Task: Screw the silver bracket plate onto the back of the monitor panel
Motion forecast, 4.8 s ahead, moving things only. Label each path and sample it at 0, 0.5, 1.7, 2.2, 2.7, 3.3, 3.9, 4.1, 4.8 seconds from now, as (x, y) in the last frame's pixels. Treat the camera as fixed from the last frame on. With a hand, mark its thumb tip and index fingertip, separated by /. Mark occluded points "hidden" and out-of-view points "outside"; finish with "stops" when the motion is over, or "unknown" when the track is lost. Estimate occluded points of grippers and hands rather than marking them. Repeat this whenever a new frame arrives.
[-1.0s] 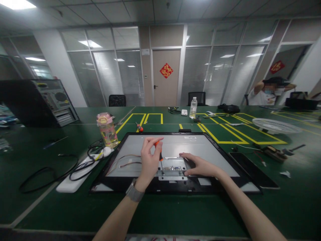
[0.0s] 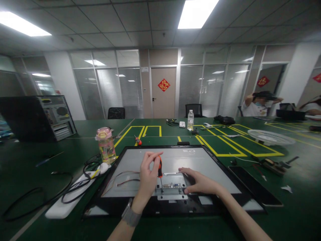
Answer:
left hand: (159, 157)/(163, 153) (162, 159)/(162, 157) (158, 159)/(161, 159) (160, 161)/(161, 160) (157, 158)/(161, 155) (157, 157)/(162, 154) (157, 156)/(161, 154) (159, 157)/(161, 157) (157, 156)/(161, 153)

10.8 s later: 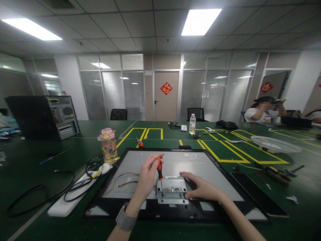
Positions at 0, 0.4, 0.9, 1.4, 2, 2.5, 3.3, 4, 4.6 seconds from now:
left hand: (159, 159)/(164, 155) (160, 160)/(165, 156) (162, 161)/(164, 157) (161, 161)/(163, 157) (158, 159)/(163, 153) (166, 165)/(165, 162) (160, 160)/(163, 155) stops

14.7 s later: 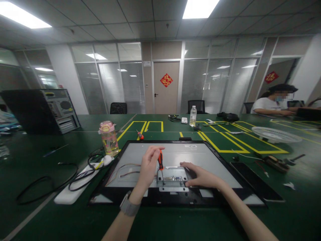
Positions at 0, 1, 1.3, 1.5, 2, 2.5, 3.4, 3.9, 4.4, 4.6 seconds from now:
orange and black screwdriver: (161, 165) (160, 165) (161, 164) (160, 164) (161, 165) (161, 164) (172, 164) (173, 164) stops
left hand: (159, 150)/(164, 150) (161, 151)/(164, 150) (160, 150)/(163, 148) (160, 150)/(163, 149) (160, 150)/(161, 150) (162, 152)/(165, 146) (174, 161)/(168, 150) (174, 162)/(169, 150) (176, 163)/(171, 151) (177, 164)/(173, 151)

